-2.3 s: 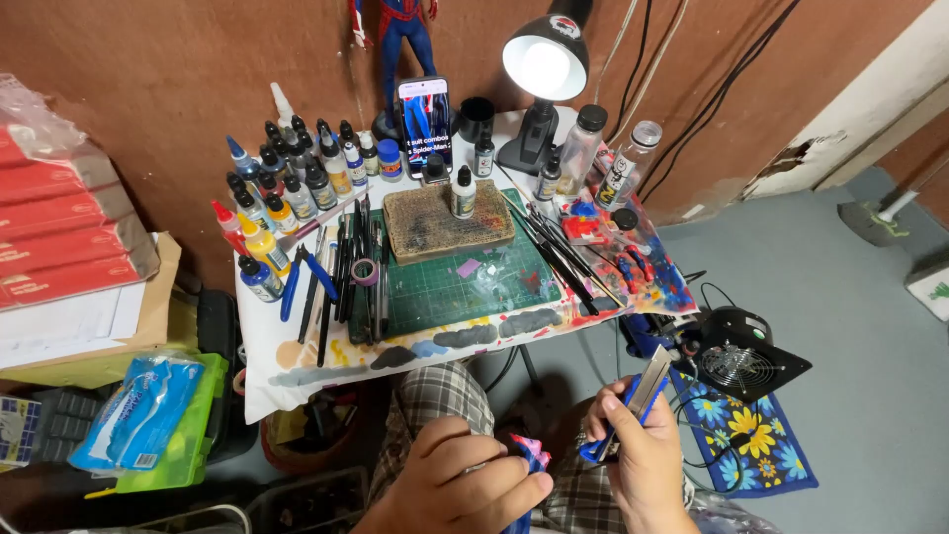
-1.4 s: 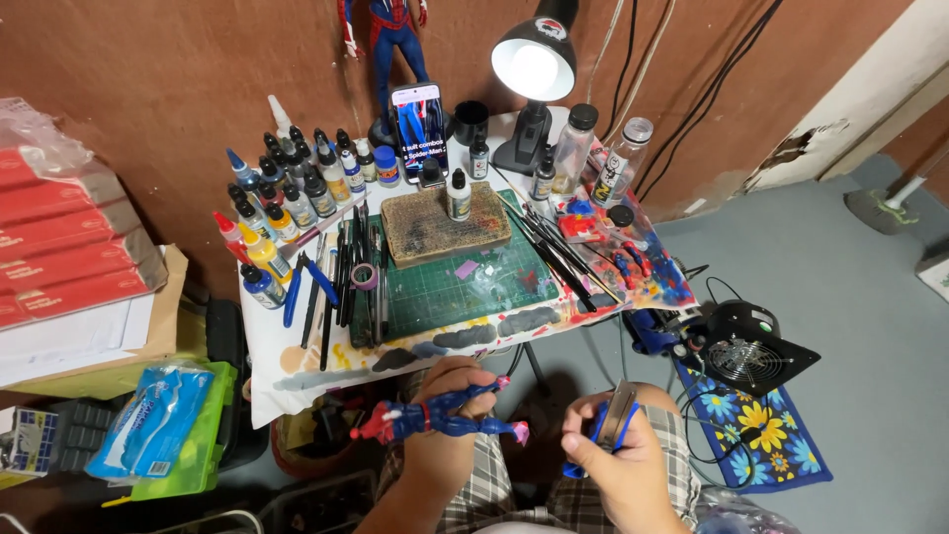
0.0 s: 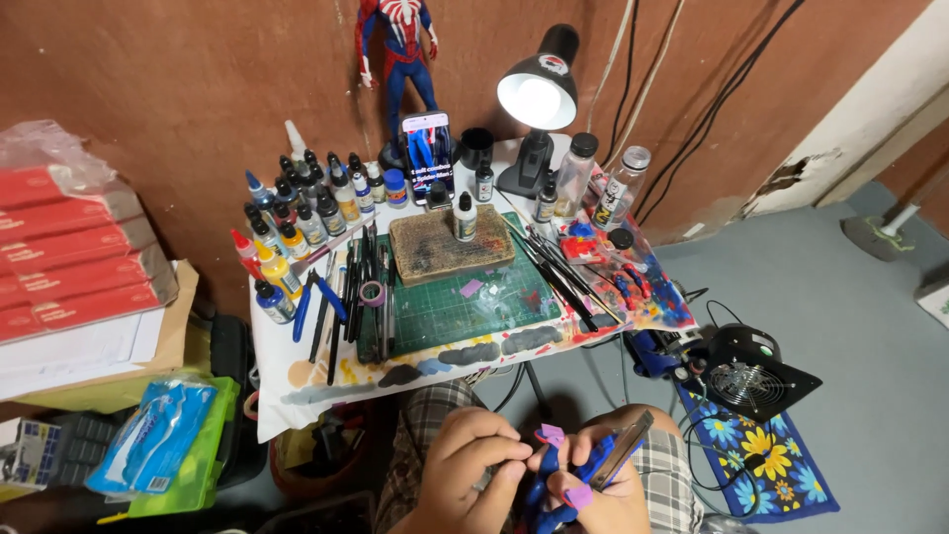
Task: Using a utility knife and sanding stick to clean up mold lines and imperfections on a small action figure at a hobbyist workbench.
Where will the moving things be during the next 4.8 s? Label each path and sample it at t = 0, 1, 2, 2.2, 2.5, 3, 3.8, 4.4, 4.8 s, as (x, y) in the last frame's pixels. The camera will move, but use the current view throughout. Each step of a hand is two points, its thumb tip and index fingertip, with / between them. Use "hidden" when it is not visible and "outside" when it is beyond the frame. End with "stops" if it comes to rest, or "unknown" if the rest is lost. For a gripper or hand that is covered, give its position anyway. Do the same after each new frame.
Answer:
small Spider-Man action figure: (543, 504) (536, 508) (464, 492) (474, 473) (438, 455) (420, 398) (437, 347) stops
blue utility knife: (611, 458) (602, 477) (626, 448) (609, 412) (578, 401) (521, 332) (498, 311) stops
left hand: (517, 455)/(527, 453) (535, 459)/(543, 458) (442, 418)/(435, 422) (437, 407)/(451, 406) (410, 381)/(423, 384) (410, 337)/(426, 336) (442, 290)/(459, 287) stops
right hand: (552, 476)/(579, 463) (537, 474)/(572, 465) (583, 436)/(604, 437) (580, 420)/(580, 419) (583, 415)/(566, 406) (527, 341)/(524, 318) (507, 312)/(494, 303) stops

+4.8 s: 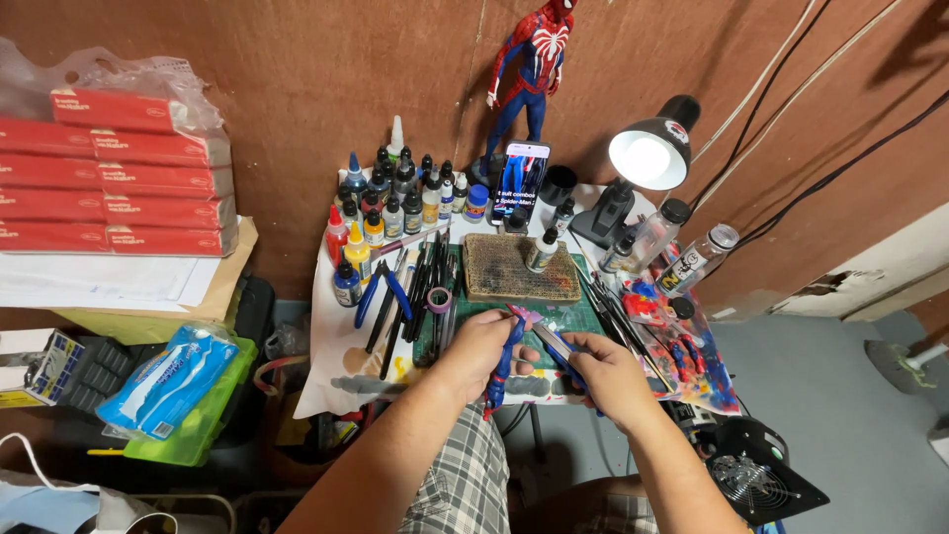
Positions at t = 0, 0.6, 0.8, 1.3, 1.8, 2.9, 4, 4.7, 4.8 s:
small Spider-Man action figure: (498, 374) (497, 373) (492, 369) (496, 378) (498, 381) (536, 492) outside stops
blue utility knife: (562, 355) (561, 348) (560, 344) (565, 348) (562, 348) (636, 475) outside outside outside
small piece of purple masking tape: hidden hidden hidden hidden hidden (604, 422) (587, 504) (568, 502) (568, 501)
left hand: (518, 320)/(529, 323) (513, 319)/(526, 318) (510, 313)/(522, 310) (523, 326)/(531, 329) (522, 330)/(533, 335) (554, 436)/(566, 435) (559, 514)/(569, 505) (575, 517)/(591, 514) (576, 520)/(593, 513)
right hand: (573, 357)/(563, 342) (571, 356)/(560, 340) (571, 352)/(561, 333) (567, 356)/(557, 339) (562, 357)/(553, 339) (646, 483)/(633, 456) outside/(633, 533) outside outside

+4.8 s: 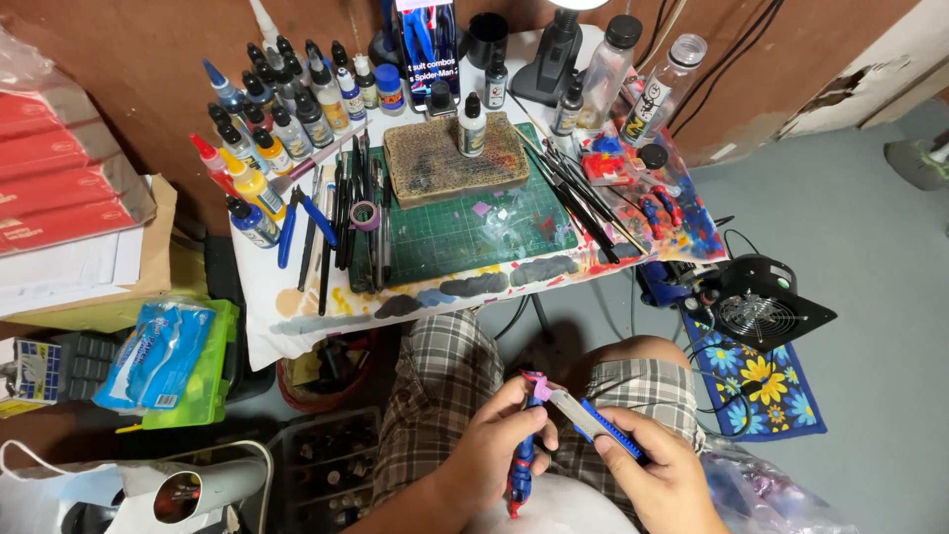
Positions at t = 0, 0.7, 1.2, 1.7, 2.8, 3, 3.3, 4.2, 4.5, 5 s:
blue utility knife: (598, 426) (594, 423) (596, 423) (595, 424) (605, 426) (622, 422) (645, 410) (620, 407) (618, 404) (602, 418)
left hand: (543, 409)/(563, 397) (547, 413)/(564, 403) (549, 415)/(564, 403) (548, 403)/(564, 413) (546, 396)/(558, 424) (535, 394)/(548, 420) (540, 395)/(553, 425) (537, 413)/(553, 430) (541, 409)/(554, 431) (533, 394)/(559, 413)
right hand: (602, 442)/(595, 414) (600, 440)/(595, 413) (601, 439)/(596, 412) (601, 441)/(597, 412) (615, 447)/(607, 419) (637, 440)/(627, 418) (642, 424)/(626, 412) (607, 414)/(605, 413) (606, 412)/(601, 411) (595, 437)/(592, 425)

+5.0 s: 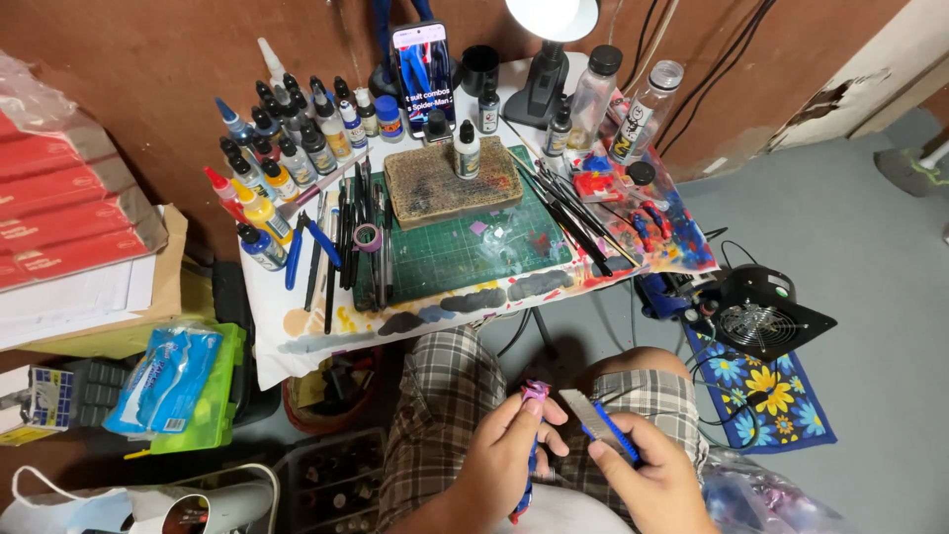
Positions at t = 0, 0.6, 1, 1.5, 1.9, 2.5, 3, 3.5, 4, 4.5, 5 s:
small Spider-Man action figure: (529, 467) (533, 463) (533, 463) (534, 463) (534, 464) (530, 465) (531, 465) (534, 455) (536, 448) (539, 417) (543, 413)
blue utility knife: (602, 426) (593, 435) (594, 434) (591, 437) (589, 440) (610, 439) (602, 441) (596, 440) (596, 443) (635, 445) (608, 420)
left hand: (533, 403)/(559, 421) (535, 403)/(556, 427) (535, 403)/(557, 426) (539, 408)/(559, 423) (537, 410)/(553, 432) (531, 414)/(545, 437) (532, 417)/(555, 435) (535, 417)/(556, 438) (537, 420)/(557, 438) (548, 419)/(566, 424) (545, 417)/(558, 404)
right hand: (596, 445)/(592, 433) (589, 455)/(587, 437) (590, 454)/(588, 438) (586, 458)/(583, 441) (585, 461)/(575, 444) (607, 458)/(596, 439) (600, 461)/(591, 444) (592, 457)/(584, 438) (591, 462)/(583, 440) (591, 443)/(603, 444) (563, 411)/(586, 416)

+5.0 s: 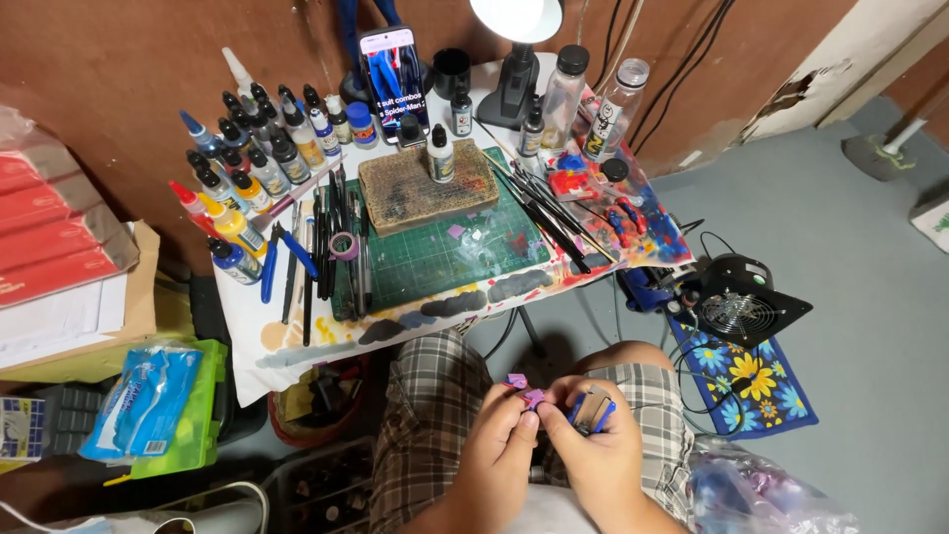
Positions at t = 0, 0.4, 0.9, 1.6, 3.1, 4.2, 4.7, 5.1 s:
small Spider-Man action figure: (526, 411) (528, 411) (524, 412) (526, 412) (514, 461) (500, 456) (457, 414) (422, 406)
blue utility knife: (590, 414) (592, 408) (589, 391) (584, 391) (568, 469) (624, 393) (559, 293) (506, 226)
small piece of purple masking tape: (534, 398) (538, 395) (534, 391) (536, 391) (516, 385) (504, 380) (429, 345) (394, 337)
left hand: (528, 415)/(542, 401) (532, 415)/(541, 397) (528, 409)/(533, 396) (530, 413)/(540, 395) (520, 401)/(545, 401) (505, 398)/(523, 404) (427, 360)/(452, 355) (427, 363)/(431, 343)
right hand: (546, 407)/(569, 411) (548, 403)/(553, 402) (543, 403)/(552, 401) (543, 397)/(552, 393) (554, 447)/(545, 437) (597, 397)/(601, 390) (563, 305)/(564, 275) (509, 240)/(509, 219)

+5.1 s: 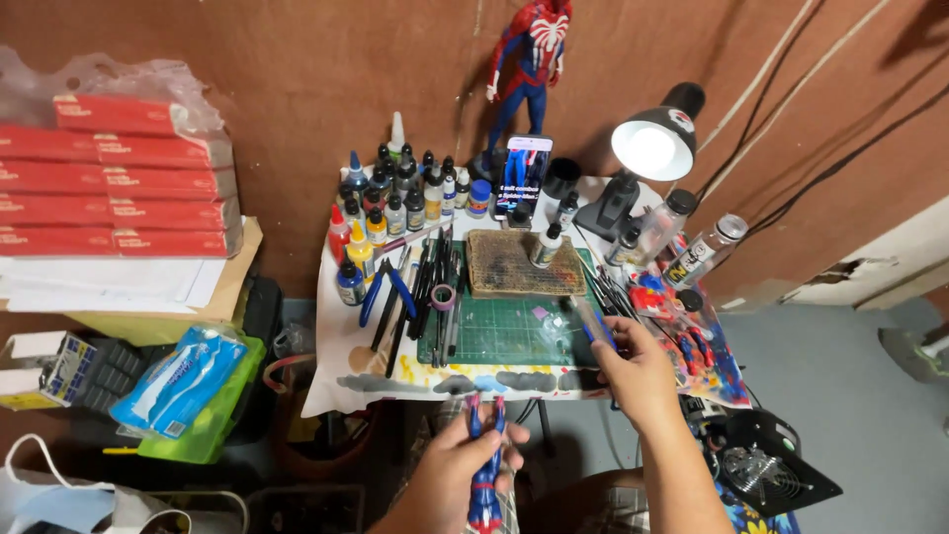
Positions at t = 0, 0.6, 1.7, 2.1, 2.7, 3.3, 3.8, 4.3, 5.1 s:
small Spider-Man action figure: (483, 478) (505, 343) (501, 352) (503, 360) (559, 458) (576, 494) (575, 494) (572, 495) (559, 518)
blue utility knife: (596, 329) (580, 338) (572, 337) (607, 350) (671, 466) (659, 482) (659, 482) (667, 484) (701, 504)
small piece of purple masking tape: (473, 400) (527, 285) (521, 293) (509, 299) (553, 366) (573, 395) (569, 396) (567, 399) (584, 427)
small piece of purple masking tape: (540, 311) hidden hidden (559, 306) (633, 389) (616, 421) (619, 424) (627, 423) (622, 469)
left hand: (500, 436)/(505, 417) (535, 319)/(534, 308) (531, 323)/(530, 309) (528, 329)/(541, 318) (573, 402)/(591, 400) (589, 431)/(610, 435) (588, 436)/(607, 434) (590, 437)/(607, 435) (601, 460)/(608, 469)
right hand: (598, 343)/(599, 323) (580, 354)/(580, 340) (570, 354)/(569, 334) (607, 359)/(606, 332) (669, 474)/(671, 435) (658, 495)/(657, 454) (656, 495)/(656, 456) (663, 495)/(669, 456) (696, 521)/(694, 480)

